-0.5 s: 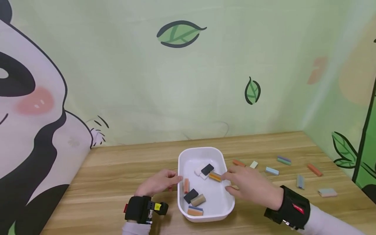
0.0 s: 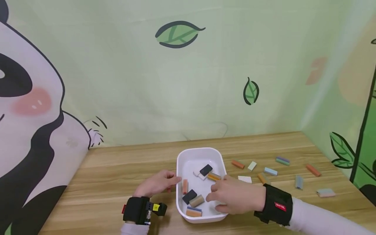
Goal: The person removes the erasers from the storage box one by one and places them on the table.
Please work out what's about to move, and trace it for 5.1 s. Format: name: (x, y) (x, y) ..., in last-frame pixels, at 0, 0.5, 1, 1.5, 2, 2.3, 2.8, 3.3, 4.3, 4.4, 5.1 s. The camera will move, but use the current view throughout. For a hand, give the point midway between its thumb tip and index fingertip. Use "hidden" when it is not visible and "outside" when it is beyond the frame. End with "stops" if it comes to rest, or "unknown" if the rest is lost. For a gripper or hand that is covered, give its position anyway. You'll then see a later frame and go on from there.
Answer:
orange and blue eraser: (194, 212) (194, 212) (194, 212) (202, 212) (231, 176) (251, 152) (263, 154) (263, 155) hidden hidden (265, 160)
right hand: (208, 197) (198, 202) (190, 205) (196, 204) (217, 170) (242, 153) (254, 153) (254, 154) (252, 151) (249, 148) (224, 162)

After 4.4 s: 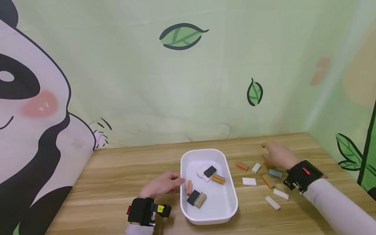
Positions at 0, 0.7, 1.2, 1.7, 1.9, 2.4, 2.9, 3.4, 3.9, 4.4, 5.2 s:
orange and brown eraser: (218, 179) (218, 179) (218, 179) (218, 179) (218, 179) (218, 179) (218, 179) (221, 180) (220, 180) (213, 166) (150, 170)
left hand: (183, 178) (183, 178) (182, 178) (183, 178) (182, 174) (195, 158) (212, 173) (215, 176) (215, 176) (210, 165) (154, 167)
right hand: (253, 149) (227, 163) (224, 170) stops

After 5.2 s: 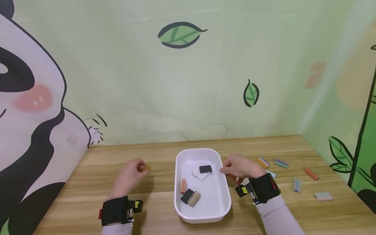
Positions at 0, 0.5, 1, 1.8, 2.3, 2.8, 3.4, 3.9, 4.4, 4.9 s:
orange and brown eraser: (145, 168) (140, 178) (141, 180) (140, 182) stops
left hand: (149, 165) (143, 174) (144, 175) (163, 162) (191, 178) (195, 185) unknown

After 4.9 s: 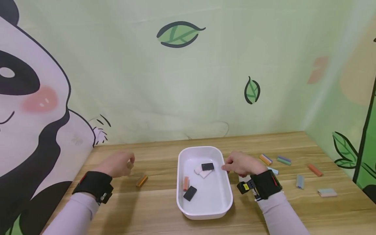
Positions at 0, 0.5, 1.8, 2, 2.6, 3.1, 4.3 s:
black eraser: (207, 166) (207, 166) (207, 166) (207, 166) (207, 166) (207, 166) (187, 153)
left hand: (136, 163) (122, 172) (138, 162) (157, 156) (201, 153) (206, 161) (190, 153)

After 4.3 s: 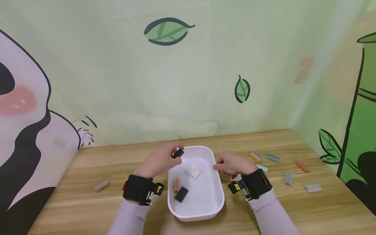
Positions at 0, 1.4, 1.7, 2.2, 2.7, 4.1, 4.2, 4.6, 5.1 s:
black eraser: (178, 153) (152, 180) (152, 180) (148, 182) stops
white eraser with small mark: (196, 172) (196, 172) (196, 172) (196, 172) (196, 172) hidden hidden hidden (200, 161)
left hand: (181, 153) (152, 175) (152, 172) (157, 166) (171, 166) (196, 164) (196, 166) (196, 171) (197, 162)

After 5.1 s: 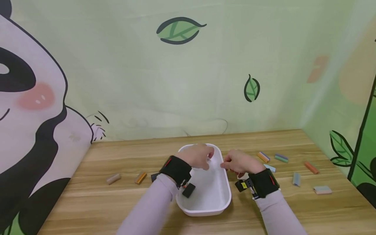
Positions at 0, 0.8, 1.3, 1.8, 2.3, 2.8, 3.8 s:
white eraser with small mark: (208, 159) (161, 161) (157, 164) (157, 163) (156, 165) stops
left hand: (204, 159) (162, 157) (158, 162) (160, 159) (180, 148) (199, 156) unknown

